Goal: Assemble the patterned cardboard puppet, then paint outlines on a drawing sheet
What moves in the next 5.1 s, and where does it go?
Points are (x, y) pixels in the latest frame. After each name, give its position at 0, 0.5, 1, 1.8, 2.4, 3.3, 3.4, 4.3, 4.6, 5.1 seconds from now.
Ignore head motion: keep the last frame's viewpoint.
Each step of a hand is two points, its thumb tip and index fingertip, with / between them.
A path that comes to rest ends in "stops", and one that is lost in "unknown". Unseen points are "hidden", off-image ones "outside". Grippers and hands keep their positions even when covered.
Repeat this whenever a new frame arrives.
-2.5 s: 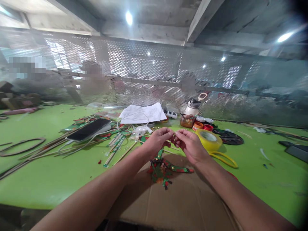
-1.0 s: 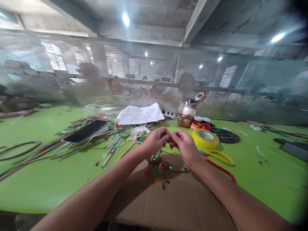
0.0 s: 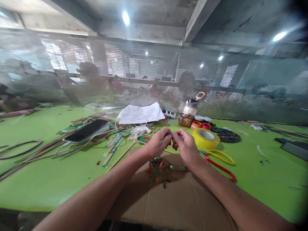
red and green patterned cardboard puppet: (161, 167) (162, 167) (161, 167) (162, 167) (166, 172) (149, 165) (149, 164) (152, 166) stops
left hand: (172, 137)/(171, 140) (173, 139)/(170, 140) (172, 141)/(169, 142) (171, 142)/(169, 142) (183, 170)/(179, 166) (169, 148)/(168, 149) (169, 143)/(167, 143) (174, 140)/(171, 141) (174, 140)/(172, 139) (174, 140)/(173, 139)
right hand: (172, 132)/(174, 137) (170, 134)/(172, 139) (170, 138)/(173, 141) (170, 138)/(173, 140) (178, 132)/(181, 133) (174, 136)/(177, 138) stops

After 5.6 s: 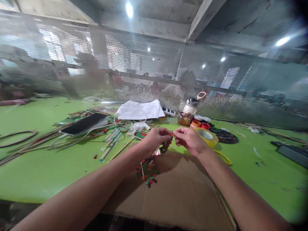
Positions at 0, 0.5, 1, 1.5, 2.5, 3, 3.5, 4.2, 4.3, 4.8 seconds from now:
red and green patterned cardboard puppet: (151, 164) (151, 164) (151, 164) (154, 164) (153, 161) (139, 126) (148, 127) (149, 139) (151, 144) (155, 166)
thin wooden stick: (120, 151) (120, 151) (120, 151) (120, 151) (120, 151) hidden hidden (210, 169) (225, 174) (214, 166)
left hand: (173, 138)/(173, 136) (173, 136)/(171, 134) (171, 135)/(171, 134) (173, 137)/(171, 137) (167, 127)/(165, 128) (142, 92)/(142, 93) (158, 97)/(157, 98) (159, 115)/(158, 117) (163, 122)/(162, 124) (170, 131)/(167, 136)
right hand: (173, 132)/(176, 136) (172, 132)/(174, 135) (171, 131)/(173, 135) (172, 132)/(173, 135) (173, 134)/(173, 137) (161, 132)/(162, 136) unknown

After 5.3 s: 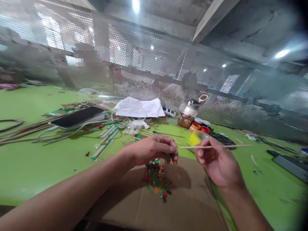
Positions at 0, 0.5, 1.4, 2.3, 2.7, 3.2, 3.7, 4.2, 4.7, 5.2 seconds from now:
thin wooden stick: (217, 147) (214, 148) (216, 149) (175, 190) (172, 179) (171, 181) (177, 184) (177, 186) (173, 186) (173, 186)
left hand: (177, 151)/(177, 154) (178, 154)/(177, 157) (177, 148)/(175, 151) (176, 137)/(173, 142) (173, 135)/(171, 139) (173, 141)/(171, 143) stops
right hand: (210, 139)/(203, 146) (208, 141)/(201, 149) (207, 143)/(200, 149) (180, 142)/(179, 144) (172, 134)/(174, 139) (173, 141)/(174, 146) stops

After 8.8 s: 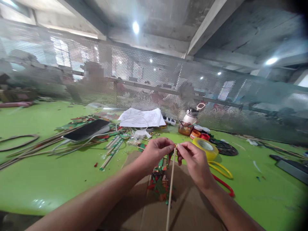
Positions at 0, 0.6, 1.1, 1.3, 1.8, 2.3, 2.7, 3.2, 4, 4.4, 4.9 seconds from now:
red and green patterned cardboard puppet: (160, 180) (160, 181) (160, 181) (161, 181) (160, 178) (162, 181) (162, 180) (158, 170) (161, 110) (162, 94) (173, 97)
thin wooden stick: (171, 190) (171, 190) (171, 191) (172, 191) (170, 189) (211, 131) (198, 140) (193, 141) (184, 147) (173, 141) (182, 125)
left hand: (176, 147)/(175, 149) (177, 147)/(175, 150) (177, 148)/(174, 151) (177, 148)/(174, 151) (173, 144)/(170, 146) (166, 152)/(169, 150) (166, 188)/(152, 179) (155, 169)/(149, 169) (161, 90)/(164, 91) (162, 63)/(165, 63) (187, 59)/(188, 59)
right hand: (179, 147)/(177, 151) (179, 147)/(177, 150) (178, 150)/(176, 152) (178, 149)/(177, 152) (176, 154)/(172, 146) (189, 137)/(186, 138) (185, 141)/(184, 141) (180, 146)/(180, 147) (182, 149)/(176, 147) (181, 149)/(177, 145) (185, 137)/(185, 127)

